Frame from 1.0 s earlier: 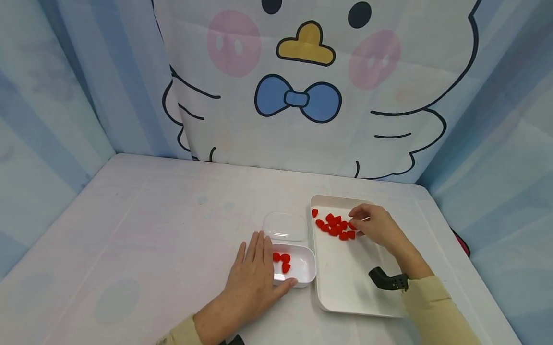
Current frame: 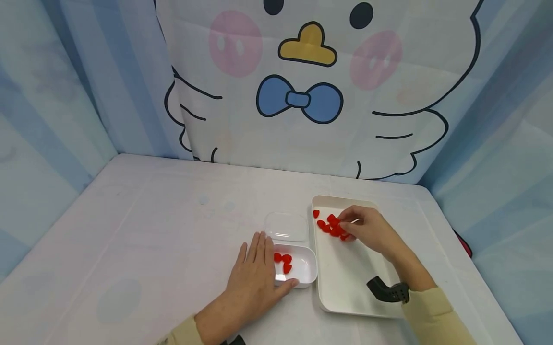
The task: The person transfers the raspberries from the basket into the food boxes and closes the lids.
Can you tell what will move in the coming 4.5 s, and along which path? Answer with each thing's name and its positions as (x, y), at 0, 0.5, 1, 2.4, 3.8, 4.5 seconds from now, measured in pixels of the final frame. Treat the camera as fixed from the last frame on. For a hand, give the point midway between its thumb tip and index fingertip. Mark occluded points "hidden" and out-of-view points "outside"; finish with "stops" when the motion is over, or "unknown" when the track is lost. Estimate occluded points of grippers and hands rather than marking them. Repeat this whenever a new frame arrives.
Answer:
red raspberry: (342, 230) (334, 233) (325, 237) (302, 253) (306, 273) (306, 273)
right hand: (339, 221) (332, 224) (325, 229) (301, 248) (305, 245) (322, 233)

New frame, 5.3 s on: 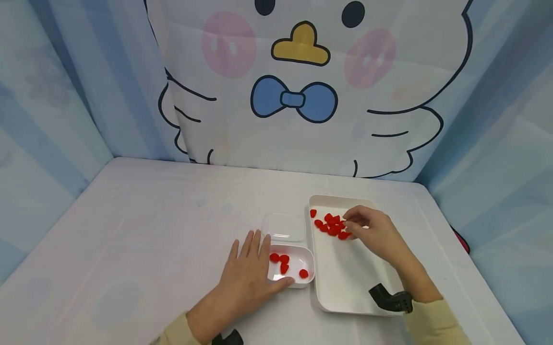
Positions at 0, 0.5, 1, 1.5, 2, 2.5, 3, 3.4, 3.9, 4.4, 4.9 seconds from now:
red raspberry: (350, 234) (350, 234) (350, 234) (350, 234) (350, 235) (349, 234) (350, 233) (349, 232) (346, 231) (339, 233) (331, 236)
right hand: (345, 221) (351, 221) (352, 223) (352, 225) (350, 228) (349, 229) (351, 227) (350, 226) (345, 225) (338, 227) (331, 229)

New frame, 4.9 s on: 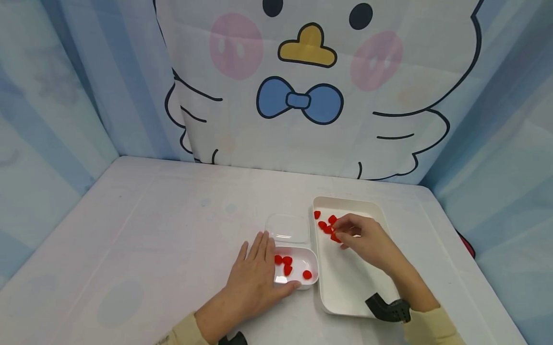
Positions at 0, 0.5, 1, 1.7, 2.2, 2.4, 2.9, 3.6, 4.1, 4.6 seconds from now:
red raspberry: (335, 238) (326, 241) (310, 247) (297, 259) (295, 263) (299, 265) (305, 266) stops
right hand: (335, 231) (326, 235) (312, 242) (296, 253) (294, 256) (295, 255) (298, 252) (308, 244) (317, 238) (328, 228)

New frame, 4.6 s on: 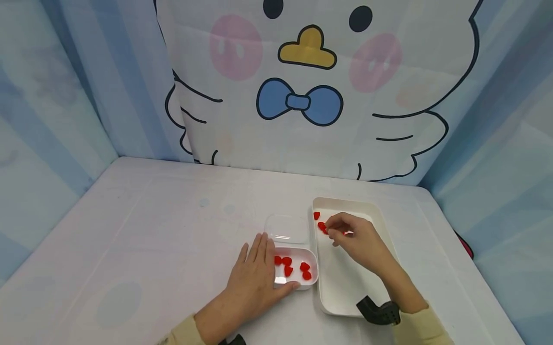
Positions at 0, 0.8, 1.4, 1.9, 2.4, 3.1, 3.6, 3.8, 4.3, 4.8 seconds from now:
right hand: (328, 229) (345, 226) (351, 229) (348, 230) (346, 232) (347, 232) (347, 232) (347, 231) (344, 232) (341, 234)

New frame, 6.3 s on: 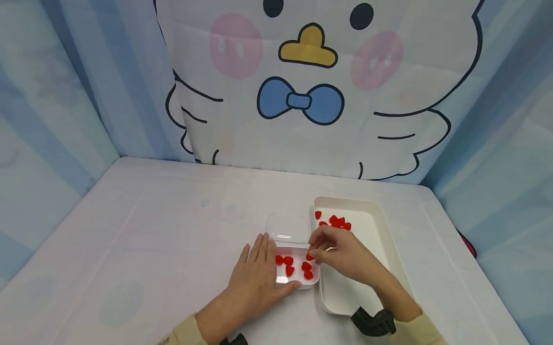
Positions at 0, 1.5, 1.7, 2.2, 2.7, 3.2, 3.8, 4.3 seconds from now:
red raspberry: (309, 256) (290, 278) stops
right hand: (310, 248) (311, 249) (318, 243) (334, 226) (340, 220) (348, 218) stops

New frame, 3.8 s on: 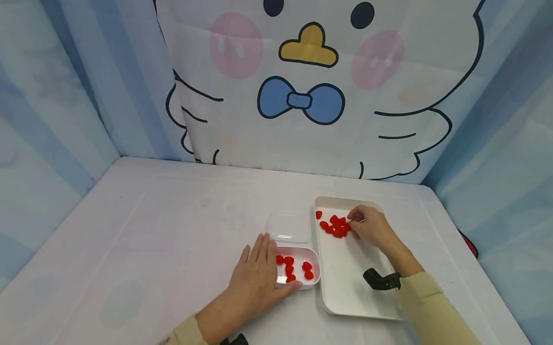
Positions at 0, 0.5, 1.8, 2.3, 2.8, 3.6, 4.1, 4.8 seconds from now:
red raspberry: (348, 227) (348, 228) (349, 226) (348, 226) (344, 228) (333, 233) (322, 238) (307, 253)
right hand: (349, 219) (348, 220) (349, 219) (348, 218) (342, 220) (332, 226) (323, 233) (308, 247)

